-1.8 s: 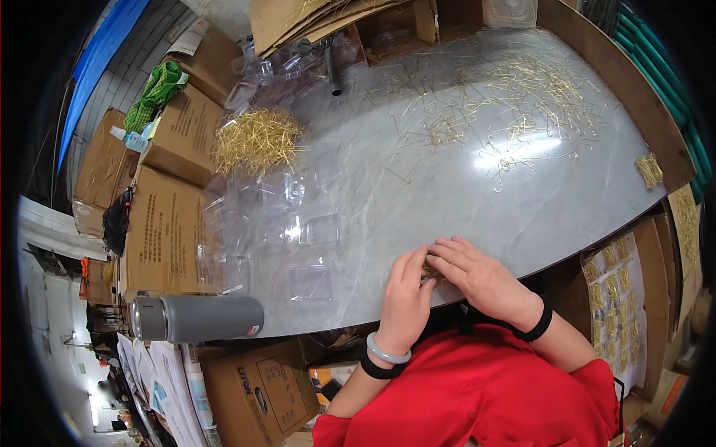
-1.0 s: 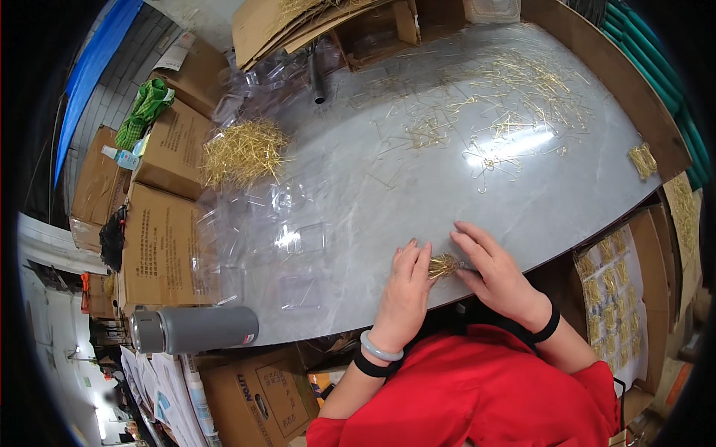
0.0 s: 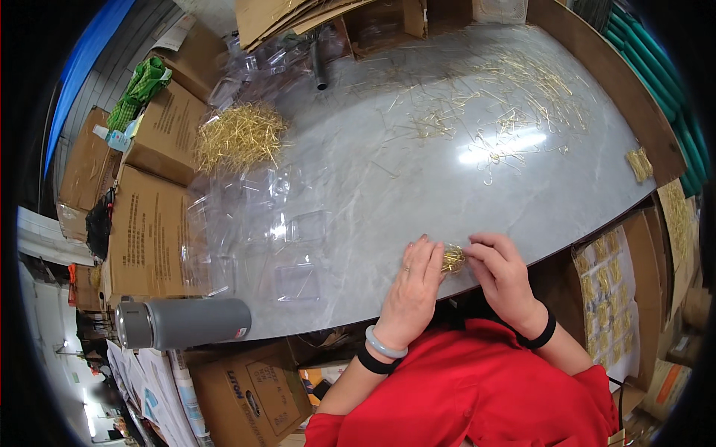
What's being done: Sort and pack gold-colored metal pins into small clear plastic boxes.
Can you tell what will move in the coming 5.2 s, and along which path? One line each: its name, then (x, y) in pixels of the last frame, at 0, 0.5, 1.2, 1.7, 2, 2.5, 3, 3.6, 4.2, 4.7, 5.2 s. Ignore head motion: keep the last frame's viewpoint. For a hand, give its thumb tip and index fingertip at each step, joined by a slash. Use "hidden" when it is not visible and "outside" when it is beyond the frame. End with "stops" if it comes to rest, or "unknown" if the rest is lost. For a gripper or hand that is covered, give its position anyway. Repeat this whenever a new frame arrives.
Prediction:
loose cluster of gold pins: (432, 124) (432, 124) (425, 126) (423, 176) (440, 203) (435, 223) (439, 235) (429, 230) hidden hidden hidden
left hand: (439, 277)/(438, 244) (445, 281)/(440, 245) (435, 277)/(445, 248) (437, 279)/(447, 252) (439, 277)/(445, 252) (436, 275)/(438, 243) (437, 276)/(440, 244) (439, 277)/(441, 244) (439, 272)/(425, 230) (439, 268)/(410, 225) (439, 267)/(417, 224)
right hand: (472, 262)/(466, 253) (458, 278)/(449, 249) (424, 155)/(428, 128) (442, 209)/(423, 184) (478, 230)/(453, 197) (464, 234)/(449, 217) (434, 161)/(428, 158) (414, 209)/(389, 210) (456, 234)/(431, 229) (482, 215)/(471, 207) (466, 232)/(456, 222)

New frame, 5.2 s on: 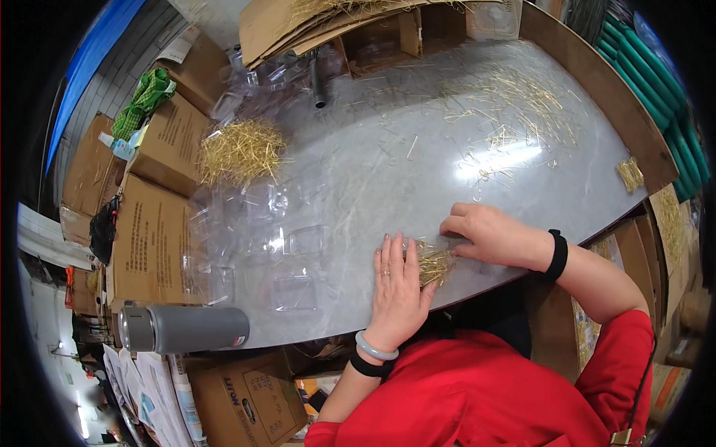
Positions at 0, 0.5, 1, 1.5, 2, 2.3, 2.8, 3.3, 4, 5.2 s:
bundle of gold pins: (433, 264) (436, 269) (439, 272) (425, 280) (420, 275) (423, 276) (434, 264) stops
clear plastic box tray: (294, 294) (294, 294) (294, 294) (294, 294) (294, 294) (294, 294) (309, 288) (380, 279) (407, 287) (428, 287)
clear plastic box lid: hidden hidden hidden hidden hidden hidden (309, 289) (379, 280) (407, 291) (427, 292)
left hand: (431, 280)/(410, 239) (429, 286)/(423, 250) (426, 288)/(416, 244) (430, 293)/(412, 237) (424, 294)/(412, 254) (411, 295)/(400, 263) (292, 288)/(283, 291) (365, 284)/(356, 288) (404, 304)/(379, 263) (426, 321)/(407, 303)
right hand: (457, 246)/(447, 237) (474, 266)/(461, 237) (443, 291)/(437, 235) (435, 288)/(427, 257) (440, 286)/(425, 258) (447, 278)/(432, 256) (449, 263)/(442, 236) (447, 273)/(441, 245) (437, 301)/(434, 296) (442, 308)/(438, 304)

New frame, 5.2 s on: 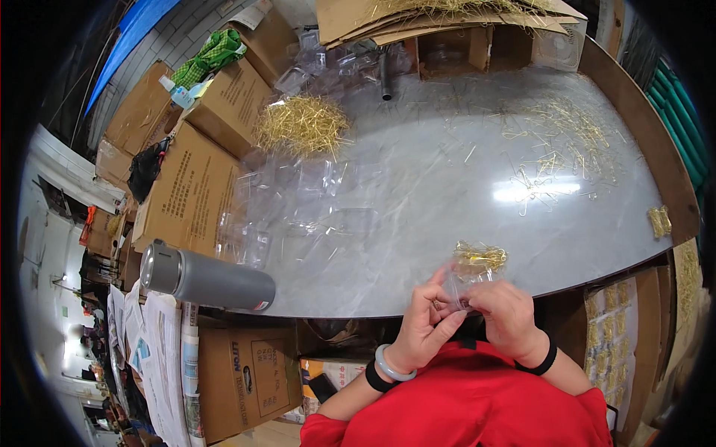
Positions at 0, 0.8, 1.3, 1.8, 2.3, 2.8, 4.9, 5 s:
bundle of gold pins: (480, 258) (480, 258) (480, 258) (480, 258) (480, 258) (480, 258) (461, 271) (461, 270)
clear plastic box tray: (467, 285) (450, 263) (459, 277) (461, 292) (486, 261) (486, 261) (421, 335) (423, 339)
clear plastic box lid: (470, 285) (537, 228) (463, 201) stops
left hand: (456, 319)/(443, 297) (421, 282)/(431, 282) (440, 294)/(436, 299) (452, 306)/(441, 302) (432, 301)/(442, 297) (451, 290)/(435, 242) (408, 336)/(408, 312) (410, 342)/(411, 318)
right hand: (475, 308)/(473, 302) (528, 258)/(523, 242) (466, 314)/(465, 298) (466, 311)/(461, 300) (493, 304)/(495, 301) (509, 272)/(515, 256) (479, 287)/(468, 261) (480, 287)/(467, 262)

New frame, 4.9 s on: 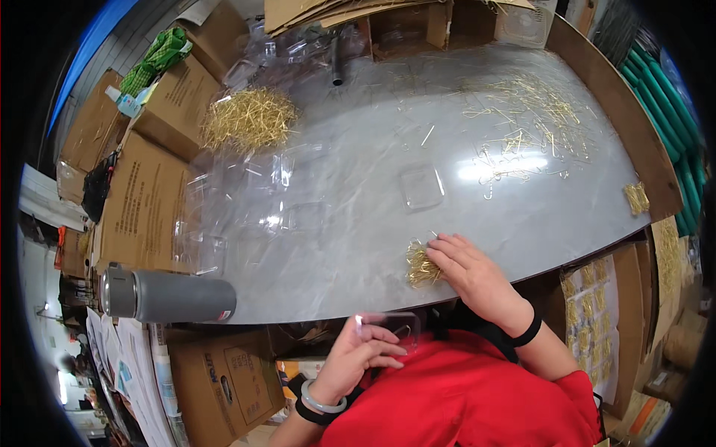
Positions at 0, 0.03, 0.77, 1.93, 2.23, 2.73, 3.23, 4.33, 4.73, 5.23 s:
bundle of gold pins: (423, 265) (423, 264) (401, 288) (424, 274) (440, 265) (447, 262) (446, 261) (449, 266) (444, 257) (432, 258)
clear plastic box tray: (388, 333) (391, 336) (409, 322) (425, 277) (442, 268) (448, 264) (447, 263) (450, 267) (445, 259) (433, 259)
left hand: (376, 334)/(374, 307) (378, 339)/(377, 314) (405, 335)/(410, 307) (430, 291)/(414, 247) (436, 288)/(424, 243) (436, 285)/(435, 244) (437, 285)/(434, 243) (438, 287)/(436, 244) (434, 280)/(431, 244) (427, 272)/(418, 236)
right hand: (446, 277)/(431, 250) (447, 276)/(430, 252) (431, 289)/(409, 264) (446, 272)/(431, 253) (462, 269)/(467, 232) (470, 259)/(476, 253) (463, 264)/(466, 252) (464, 252)/(462, 229) (455, 264)/(459, 238) (425, 293)/(435, 240)

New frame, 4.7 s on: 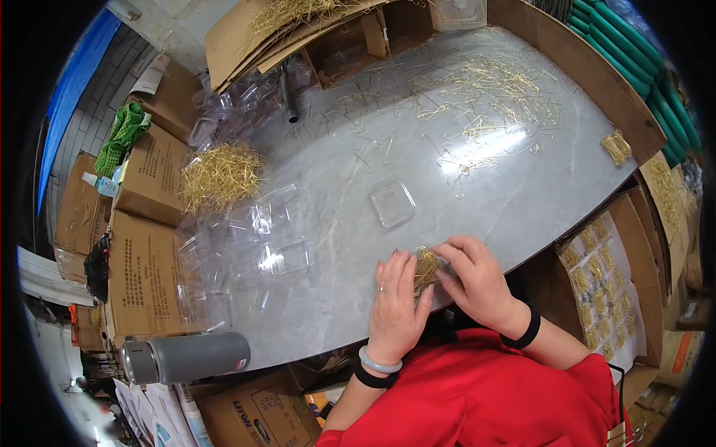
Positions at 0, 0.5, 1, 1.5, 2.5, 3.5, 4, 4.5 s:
bundle of gold pins: (426, 268) (414, 272) (406, 273) (425, 262) (351, 266) stops
clear plastic box tray: (427, 270) (416, 273) (408, 275) (425, 263) (352, 267) stops
small bunch of gold pins: hidden hidden hidden (463, 165) (460, 187) (433, 260) (437, 268) (435, 285)
left hand: (426, 291)/(414, 257) (415, 286)/(399, 253) (375, 299)/(367, 255) (425, 289)/(413, 257) (424, 301)/(417, 277) (438, 292)/(402, 248) (428, 286)/(421, 249) (437, 292)/(422, 250)
right hand: (442, 271)/(438, 246) (420, 305)/(415, 253) (419, 296)/(416, 254) (449, 261)/(437, 219) (455, 234)/(444, 195) (473, 274)/(472, 246) (446, 285)/(446, 234) (450, 283)/(434, 270)

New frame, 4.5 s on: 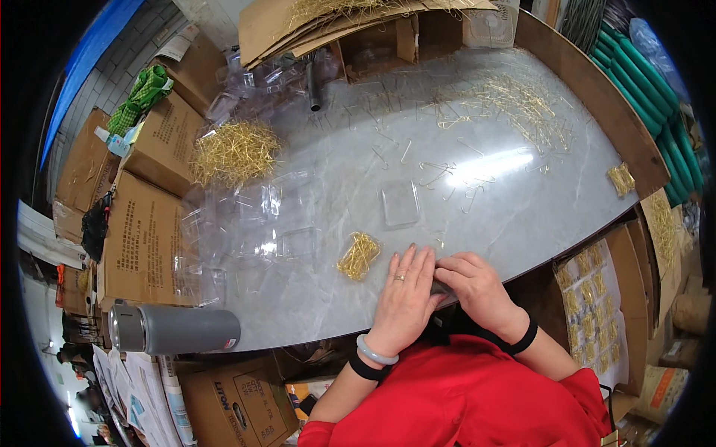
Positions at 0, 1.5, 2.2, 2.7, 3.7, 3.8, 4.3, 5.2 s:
bundle of gold pins: (358, 256) (358, 256) (358, 256) (358, 256) (358, 256) (358, 256) (361, 276) (418, 341)
clear plastic box tray: (358, 257) (358, 257) (358, 257) (358, 257) (358, 257) (358, 257) (361, 278) (419, 343)
small bunch of gold pins: (439, 285) (422, 283) (419, 280) (442, 267) (421, 277) (422, 277) (422, 278) (425, 335)
left hand: (436, 294)/(429, 251) (426, 294)/(406, 248) (419, 291)/(414, 258) (428, 292)/(424, 256) (385, 296)/(374, 276) (347, 290)/(344, 283) (341, 297)/(349, 302) (402, 344)/(412, 345)
right hand: (450, 286)/(437, 271) (436, 297)/(421, 263) (441, 286)/(422, 265) (462, 283)/(456, 250) (445, 284)/(435, 264) (446, 284)/(435, 265) (450, 283)/(435, 265) (443, 341)/(428, 327)

